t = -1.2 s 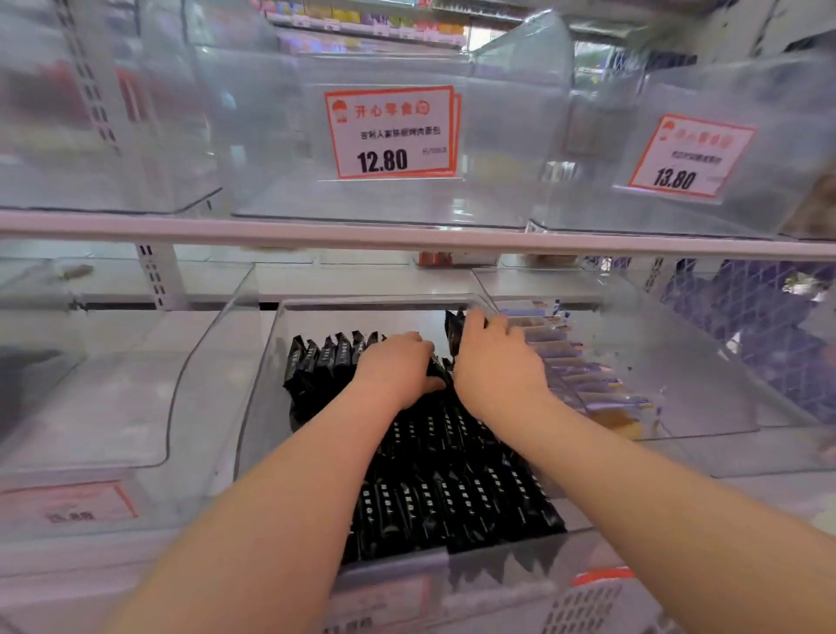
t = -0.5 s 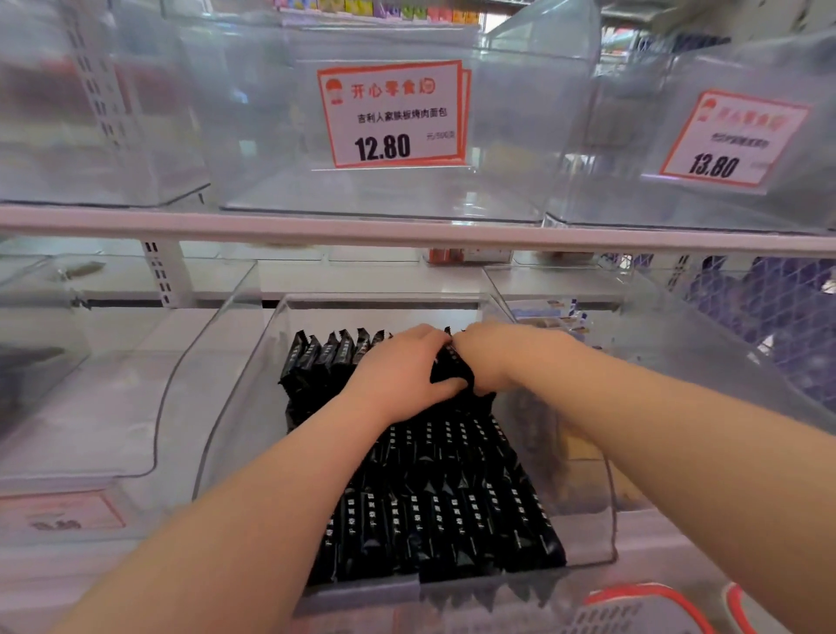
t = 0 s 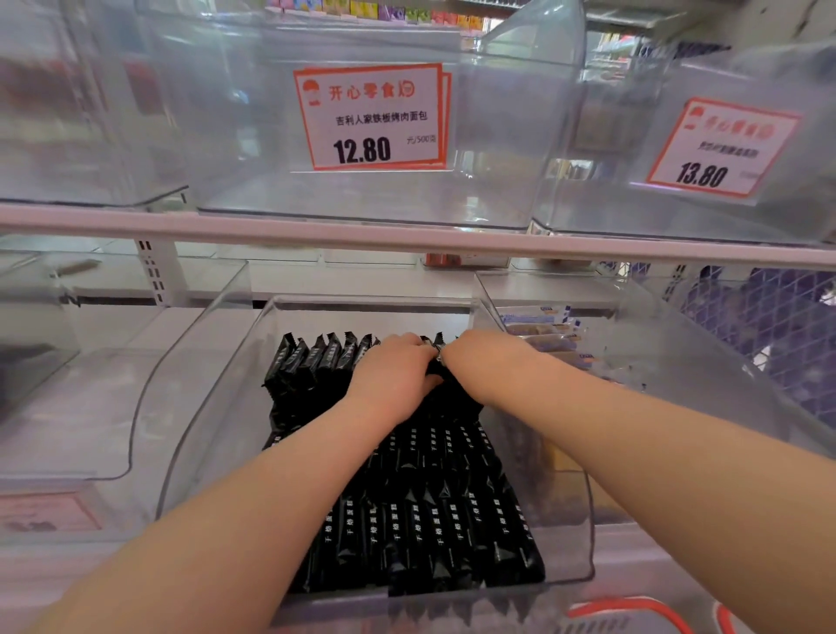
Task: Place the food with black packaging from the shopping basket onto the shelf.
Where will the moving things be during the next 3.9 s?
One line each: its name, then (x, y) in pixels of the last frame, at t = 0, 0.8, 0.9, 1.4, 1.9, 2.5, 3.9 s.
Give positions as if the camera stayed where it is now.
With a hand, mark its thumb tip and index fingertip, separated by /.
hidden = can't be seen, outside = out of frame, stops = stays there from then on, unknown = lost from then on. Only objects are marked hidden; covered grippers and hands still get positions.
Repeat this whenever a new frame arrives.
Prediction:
clear plastic bin of black snack packets: (385, 454) (385, 454) (385, 454) (385, 454) (385, 454) (385, 454) (383, 412)
left hand: (441, 371)/(437, 351) (387, 371)/(362, 345) (388, 370)/(363, 343) (326, 379)/(334, 349) (302, 379)/(300, 350) (308, 373)/(311, 345) (365, 480)/(364, 468)
right hand: (470, 366)/(457, 363) (447, 360)/(433, 349) (445, 365)/(433, 344) (374, 386)/(388, 339) (344, 385)/(334, 338) (384, 387)/(393, 343) (444, 482)/(461, 486)

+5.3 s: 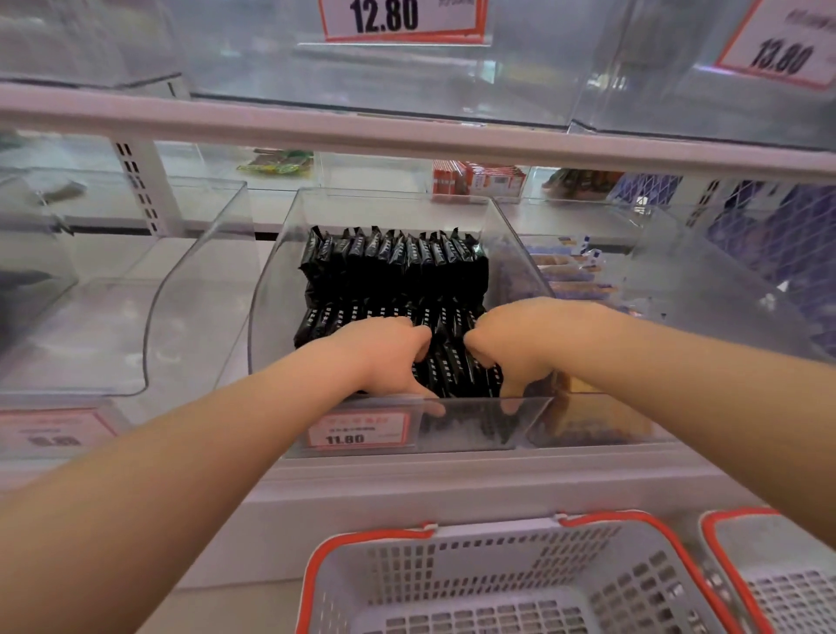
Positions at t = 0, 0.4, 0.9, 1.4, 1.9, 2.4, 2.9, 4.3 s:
left hand: (443, 409)/(419, 355) (381, 382)/(387, 342) (304, 402)/(324, 352) (342, 407)/(337, 356) (382, 394)/(355, 347) (462, 393)/(445, 352) (618, 340)/(607, 320) (523, 405)/(500, 383)
right hand: (499, 418)/(483, 359) (488, 401)/(465, 353) (389, 392)/(383, 353) (368, 387)/(378, 347) (503, 392)/(482, 359) (497, 325)/(513, 315) (692, 344)/(673, 340) (577, 403)/(564, 380)

